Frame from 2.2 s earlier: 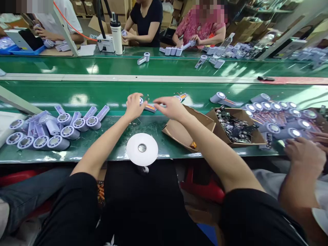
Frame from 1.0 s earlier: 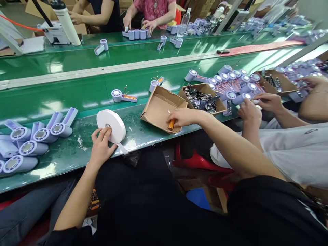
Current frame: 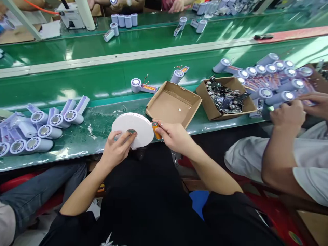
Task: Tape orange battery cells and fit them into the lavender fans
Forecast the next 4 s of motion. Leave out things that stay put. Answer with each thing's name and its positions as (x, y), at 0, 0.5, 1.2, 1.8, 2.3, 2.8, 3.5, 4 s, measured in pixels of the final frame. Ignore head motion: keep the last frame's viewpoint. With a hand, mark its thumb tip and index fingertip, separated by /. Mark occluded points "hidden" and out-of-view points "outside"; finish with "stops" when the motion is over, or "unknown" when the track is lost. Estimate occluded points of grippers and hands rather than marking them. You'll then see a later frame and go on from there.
white tape roll: (133, 131) (138, 140) (141, 140) (123, 131) stops
orange battery cell: (157, 131) (167, 127) (167, 128) (189, 128) (158, 106) (116, 81) (120, 90) (126, 93)
lavender handheld fan: (77, 112) (77, 112) (77, 112) (76, 108) (114, 92) (115, 93) (118, 95) (123, 95)
left hand: (126, 143)/(136, 134) (142, 154)/(141, 140) (142, 158)/(146, 146) (84, 116)/(81, 110) (107, 99)/(113, 94) unknown
right hand: (157, 128)/(151, 129) (171, 126)/(172, 121) (170, 124)/(173, 118) (187, 128)/(199, 121) (157, 110)/(163, 96) (115, 86)/(117, 79) (119, 91)/(117, 88) (127, 96)/(124, 95)

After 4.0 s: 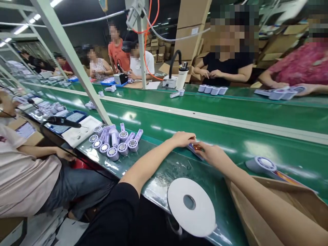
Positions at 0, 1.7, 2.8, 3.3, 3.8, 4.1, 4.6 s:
shallow cardboard tray: (279, 215) (268, 193) outside outside outside outside outside
lavender handheld fan: (193, 148) (207, 159) (207, 159) hidden hidden hidden hidden
left hand: (195, 141)/(193, 142) (178, 197)/(182, 186) unknown
right hand: (196, 150)/(192, 146) (236, 236)/(231, 230) outside (104, 233)/(105, 227) (113, 237)/(115, 229) (115, 230)/(115, 224) unknown

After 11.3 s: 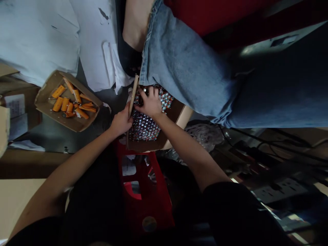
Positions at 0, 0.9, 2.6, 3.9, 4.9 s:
cardboard carton of battery cells: (154, 118) (147, 117) hidden (145, 116) (144, 122)
right hand: (135, 105)/(138, 89) (135, 99)/(133, 95) (116, 106)/(114, 98) (139, 89)/(144, 82) unknown

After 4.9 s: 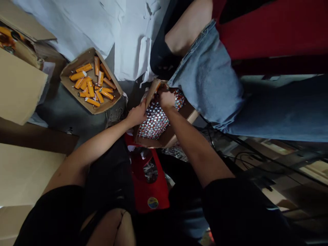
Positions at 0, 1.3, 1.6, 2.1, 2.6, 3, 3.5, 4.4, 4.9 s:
handful of orange battery cells: hidden hidden hidden hidden hidden hidden hidden (161, 100) (138, 100)

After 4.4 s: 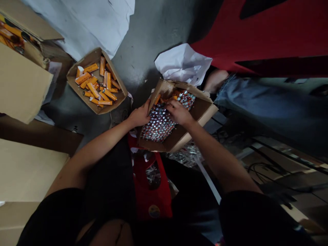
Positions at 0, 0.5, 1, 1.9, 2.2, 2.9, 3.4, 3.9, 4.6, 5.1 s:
handful of orange battery cells: (167, 101) (142, 101) (102, 88) hidden hidden hidden hidden hidden hidden hidden
handful of orange battery cells: hidden hidden hidden hidden hidden hidden hidden (169, 96) (168, 90) (165, 95)
right hand: (166, 114)/(161, 109) (145, 105)/(140, 102) (158, 94)/(150, 91) (168, 91)/(175, 85) (166, 92)/(174, 85) (168, 91)/(167, 86) (171, 104)/(168, 98) (171, 100)/(166, 87) (165, 96)/(160, 88) (166, 98)/(164, 90)

